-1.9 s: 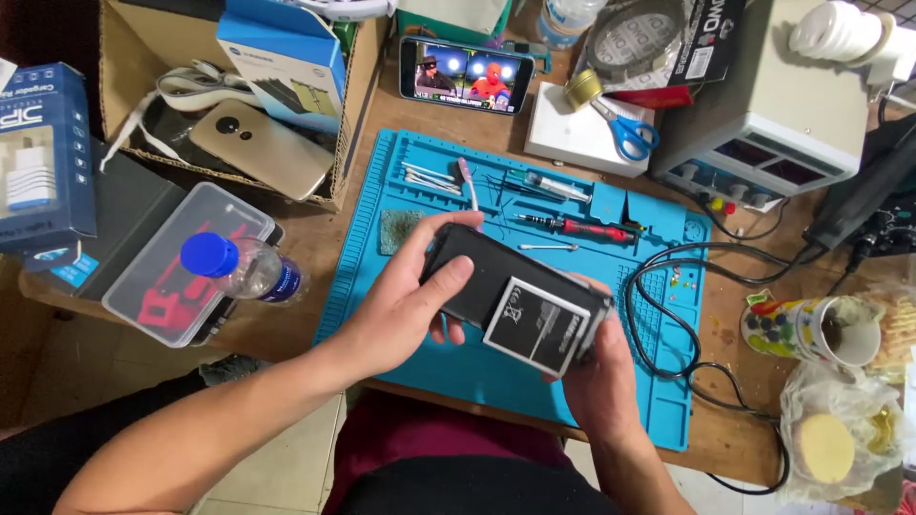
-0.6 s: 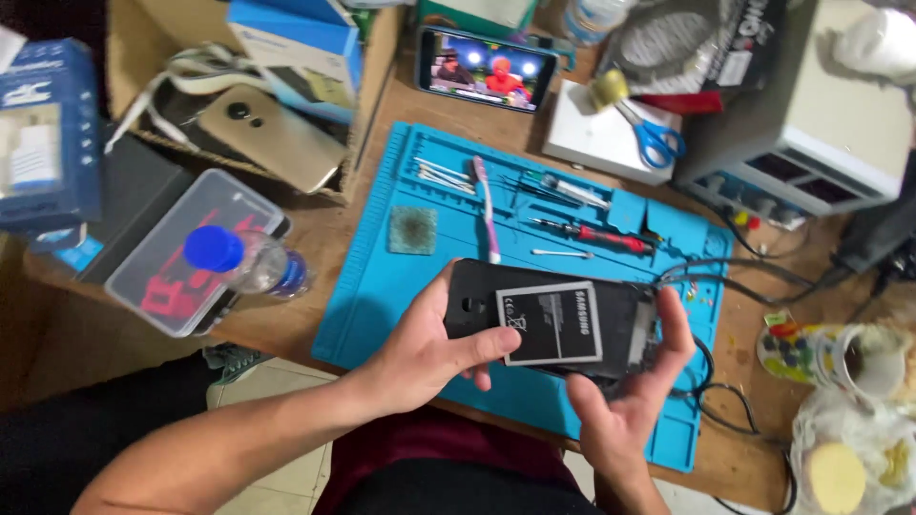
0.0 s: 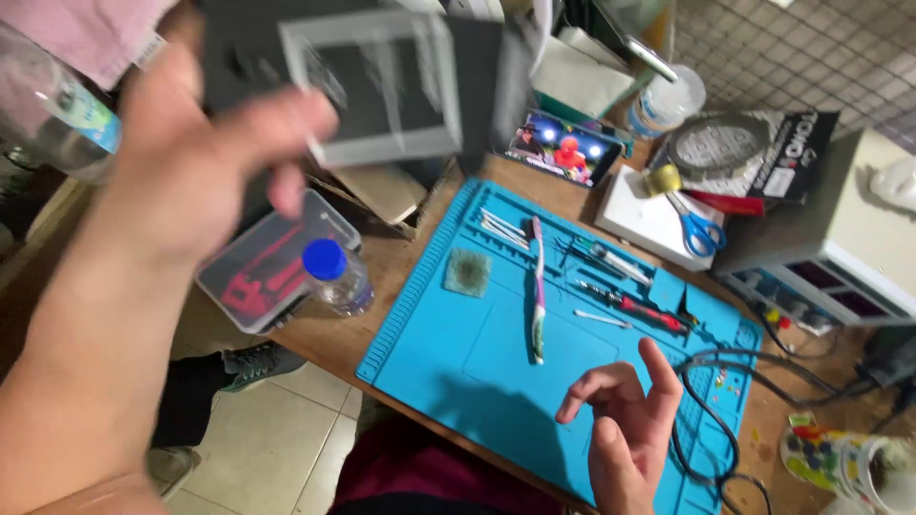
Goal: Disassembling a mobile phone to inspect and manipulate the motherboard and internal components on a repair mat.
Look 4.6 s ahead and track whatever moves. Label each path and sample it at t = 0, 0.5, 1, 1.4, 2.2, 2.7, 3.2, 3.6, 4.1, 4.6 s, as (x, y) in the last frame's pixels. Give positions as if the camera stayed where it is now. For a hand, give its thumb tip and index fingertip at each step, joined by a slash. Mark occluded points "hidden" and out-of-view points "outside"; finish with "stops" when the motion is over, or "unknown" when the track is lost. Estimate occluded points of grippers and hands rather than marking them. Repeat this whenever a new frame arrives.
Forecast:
black phone housing with Samsung battery: (358, 86) outside outside outside stops
left hand: (326, 114)/(306, 62) outside outside outside (618, 452)/(605, 432) (635, 431)/(584, 428) (665, 459)/(605, 465) (686, 450)/(647, 457) (690, 372)/(711, 339) (744, 245)/(781, 215)
right hand: (606, 414)/(645, 338) (568, 346)/(592, 296) unknown

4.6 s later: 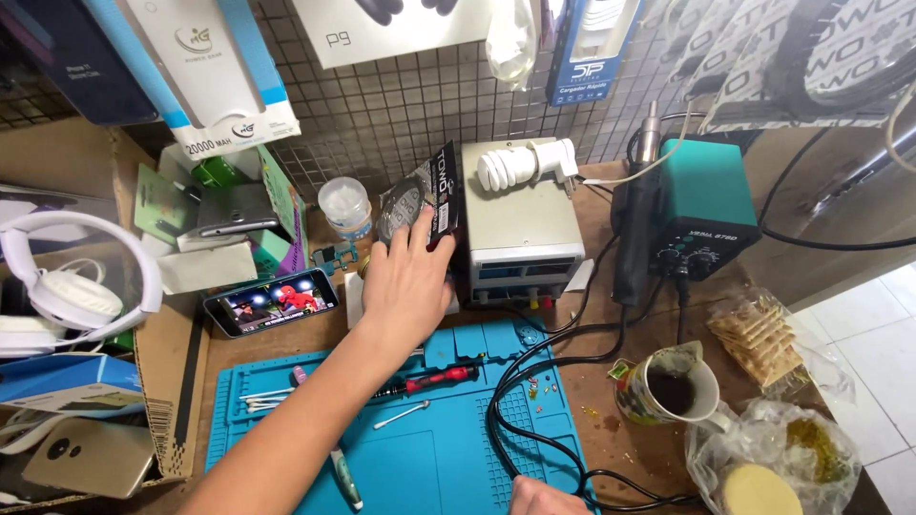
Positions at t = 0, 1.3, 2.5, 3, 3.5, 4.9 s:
black TOWO blister package: (419, 200) (396, 170) (430, 194) stops
left hand: (442, 281)/(443, 244) (386, 210)/(392, 166) outside/(389, 504) unknown
right hand: (496, 498)/outside (515, 507)/outside (458, 505)/outside (348, 484)/(379, 500) outside/(283, 513) outside

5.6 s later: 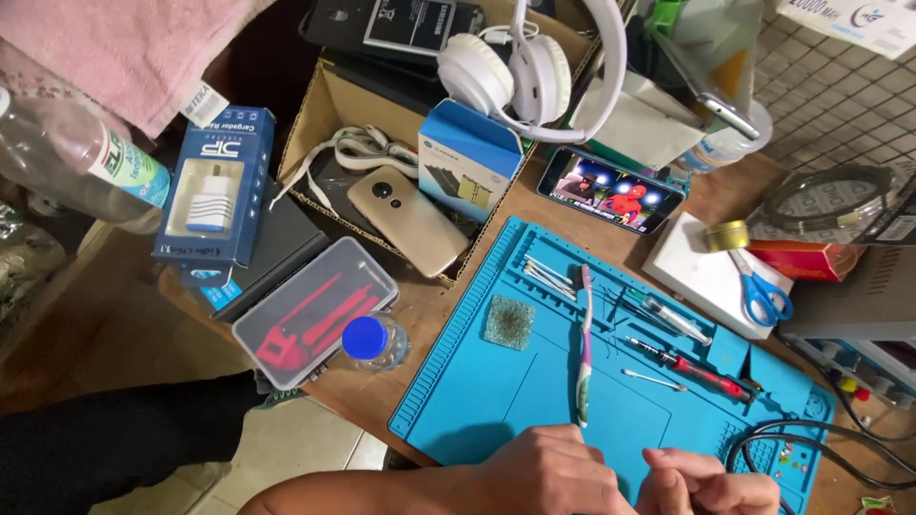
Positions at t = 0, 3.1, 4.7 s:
black phone housing with Samsung battery: (389, 23) outside outside
dark glass phone screen panel: hidden (426, 6) outside
right hand: (666, 472)/(707, 492) (635, 448)/(632, 454) unknown

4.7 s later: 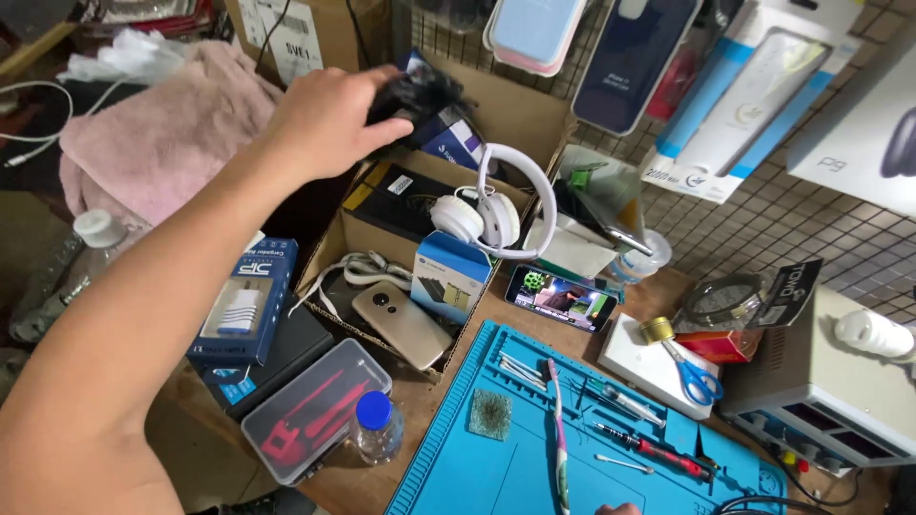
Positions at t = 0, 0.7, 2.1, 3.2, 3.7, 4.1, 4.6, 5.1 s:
black phone housing with Samsung battery: (415, 94) (568, 215) outside outside outside outside outside outside
dark glass phone screen panel: (418, 103) (548, 237) hidden hidden hidden hidden hidden hidden
green phone motherboard: (610, 287) (610, 287) (610, 287) (607, 289) (622, 292) (641, 270) (708, 269) outside
left hand: (408, 123)/(400, 90) (579, 243)/(583, 198) outside outside outside outside outside outside

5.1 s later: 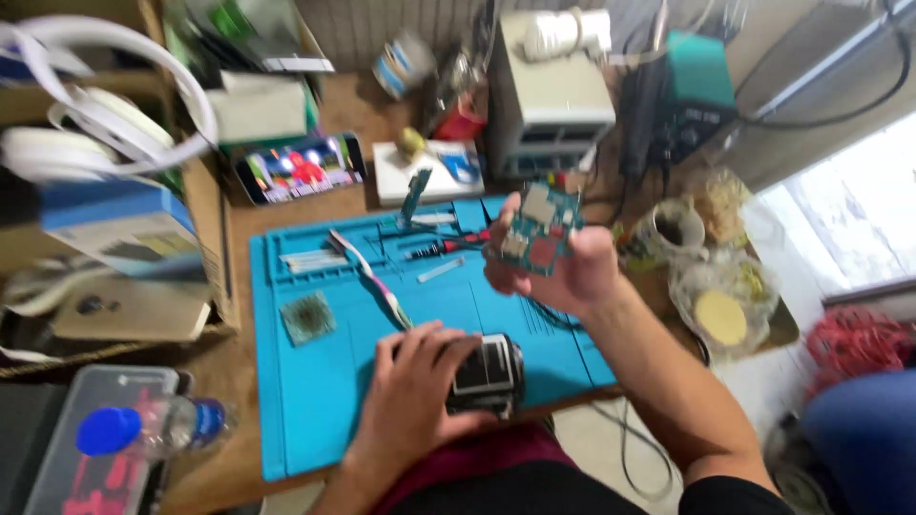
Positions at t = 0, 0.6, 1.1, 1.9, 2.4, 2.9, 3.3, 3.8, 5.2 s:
black phone housing with Samsung battery: (472, 372) (477, 370) (380, 368) (363, 349) stops
dark glass phone screen panel: hidden hidden (478, 371) (492, 378) (505, 369) (395, 317) (342, 364) (332, 367) (332, 367)
green phone motherboard: (538, 229) (587, 306) (531, 326) (572, 305) (590, 244) (601, 253) (552, 288) (514, 267) (507, 278)
left hand: (493, 422)/(475, 336) (499, 411)/(480, 344) (412, 405)/(364, 348) (505, 415)/(504, 349) (523, 388)/(513, 366) (392, 311)/(384, 282) (323, 347)/(314, 314) (470, 402)/(466, 374) (492, 372)/(498, 376)
right hand: (572, 242)/(506, 227) (615, 322)/(561, 304) (538, 346)/(532, 303) (571, 320)/(540, 306) (573, 270)/(571, 229) (585, 285)/(569, 225) (546, 331)/(520, 257) (500, 308)/(501, 238) (520, 303)/(513, 256)

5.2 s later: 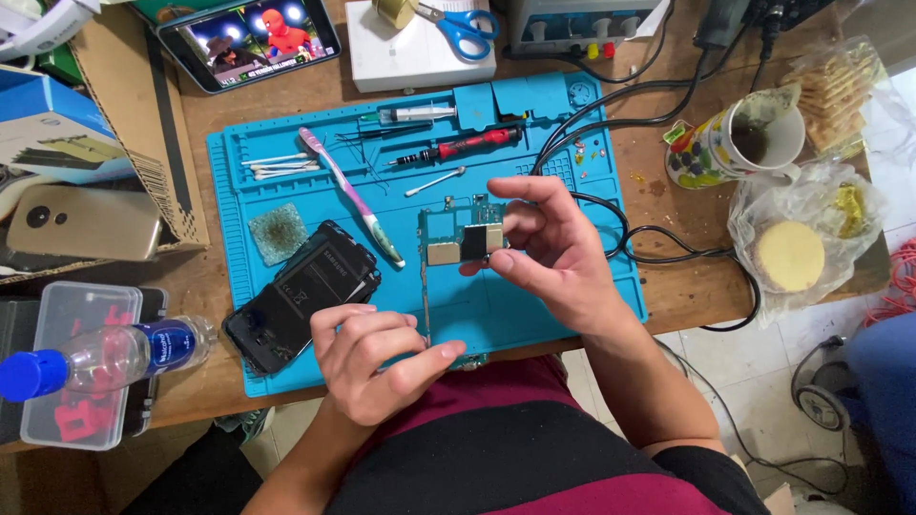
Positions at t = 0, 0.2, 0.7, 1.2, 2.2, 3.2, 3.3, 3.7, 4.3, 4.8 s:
green phone motherboard: (464, 235) (466, 243) (474, 224) (484, 192) (502, 218) (474, 228) (464, 241) (459, 257) (460, 269) (458, 270)
left hand: (452, 339)/(456, 347) (453, 354)/(468, 354) (458, 357)/(415, 361) (452, 337)/(428, 326) (398, 323)/(391, 339) (457, 368)/(436, 345) (466, 376)/(442, 358) (473, 398)/(451, 375) (484, 407)/(462, 383) (483, 403)/(463, 380)
right hand: (494, 257)/(494, 189) (501, 267)/(495, 201) (506, 254)/(510, 188) (520, 230)/(521, 161) (525, 219)/(523, 161) (520, 247)/(497, 175) (515, 255)/(489, 185) (521, 254)/(485, 208) (520, 257)/(486, 217) (519, 255)/(483, 219)

